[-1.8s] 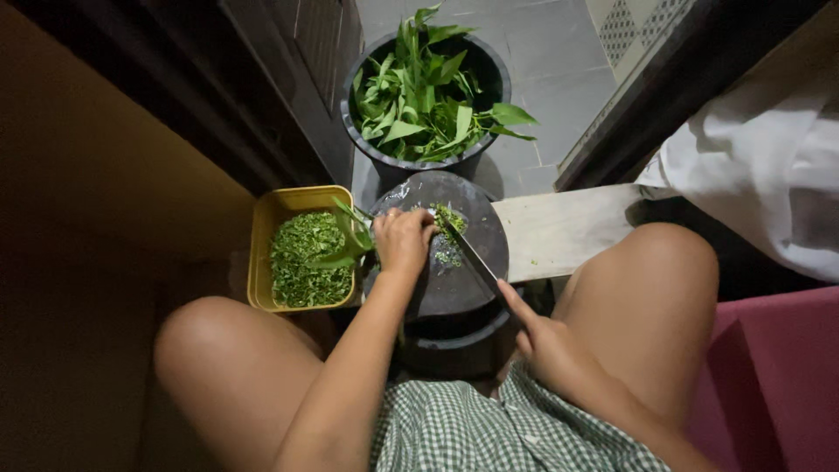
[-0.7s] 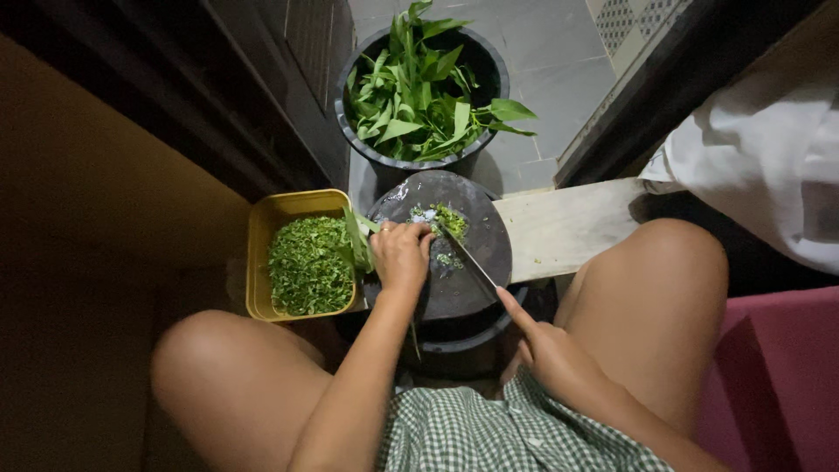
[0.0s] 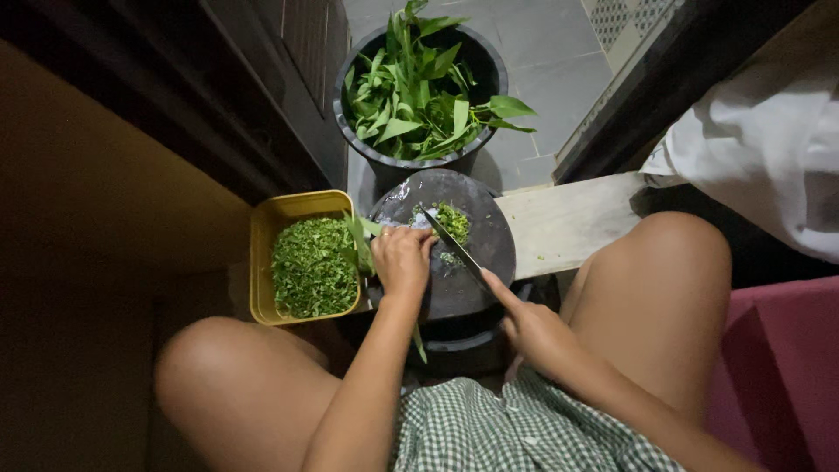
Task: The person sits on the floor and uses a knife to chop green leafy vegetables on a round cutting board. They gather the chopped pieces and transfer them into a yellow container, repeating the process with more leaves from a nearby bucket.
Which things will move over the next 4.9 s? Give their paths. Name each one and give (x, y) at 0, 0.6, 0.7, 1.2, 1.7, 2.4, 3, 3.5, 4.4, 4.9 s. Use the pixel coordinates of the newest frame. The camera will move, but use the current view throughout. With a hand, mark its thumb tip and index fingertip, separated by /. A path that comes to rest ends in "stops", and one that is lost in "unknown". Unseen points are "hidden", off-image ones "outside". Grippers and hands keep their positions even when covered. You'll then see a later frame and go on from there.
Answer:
kitchen knife: (460, 253) (467, 266) (457, 258) (470, 271) (467, 261) (454, 253) (448, 259) (465, 275) (452, 265) (452, 254)
right hand: (510, 325)/(490, 269) (537, 344)/(498, 288) (525, 332)/(488, 279) (543, 351)/(500, 293) (516, 326)/(494, 273) (499, 322)/(479, 267) (510, 329)/(475, 280) (534, 353)/(493, 293) (517, 354)/(481, 289) (509, 326)/(482, 273)

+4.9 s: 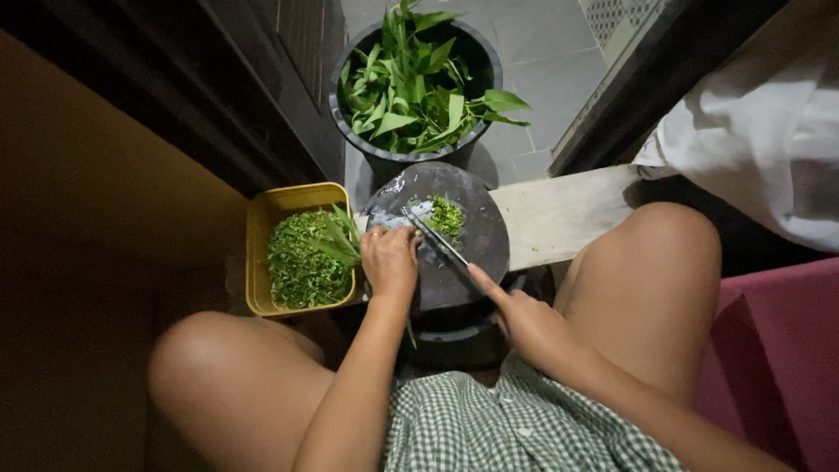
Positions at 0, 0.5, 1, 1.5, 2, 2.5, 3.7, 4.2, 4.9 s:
kitchen knife: (447, 248) (438, 251) (463, 267) (440, 254) (456, 271) (462, 270) (469, 269) (441, 253) (448, 264)
right hand: (504, 319)/(477, 266) (497, 317)/(463, 269) (530, 343)/(496, 290) (502, 322)/(467, 269) (526, 347)/(487, 287) (511, 324)/(489, 272) (529, 348)/(498, 286) (504, 324)/(470, 269) (517, 332)/(478, 278)

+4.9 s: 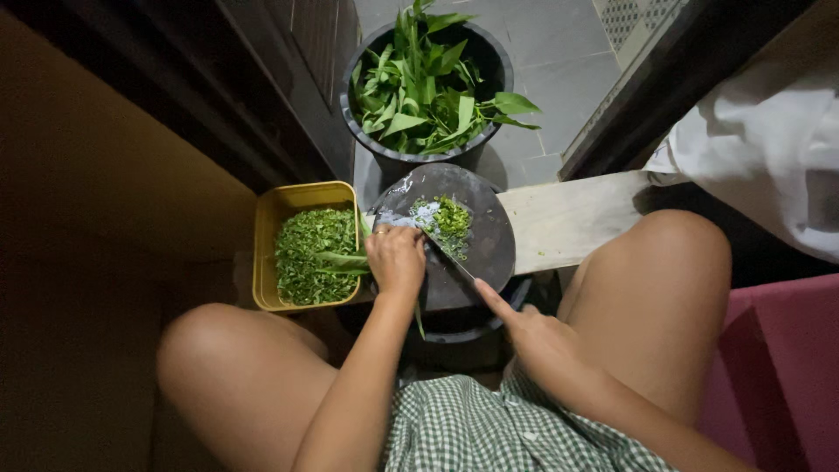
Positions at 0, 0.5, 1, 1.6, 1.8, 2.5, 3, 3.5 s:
kitchen knife: (456, 265) (473, 270) (467, 266) (459, 266) (474, 274) (460, 265) (457, 264) (472, 276)
right hand: (524, 335)/(486, 280) (528, 342)/(504, 284) (522, 344)/(499, 285) (513, 333)/(488, 280) (531, 350)/(503, 292) (517, 336)/(491, 279) (523, 338)/(485, 281) (533, 347)/(504, 292)

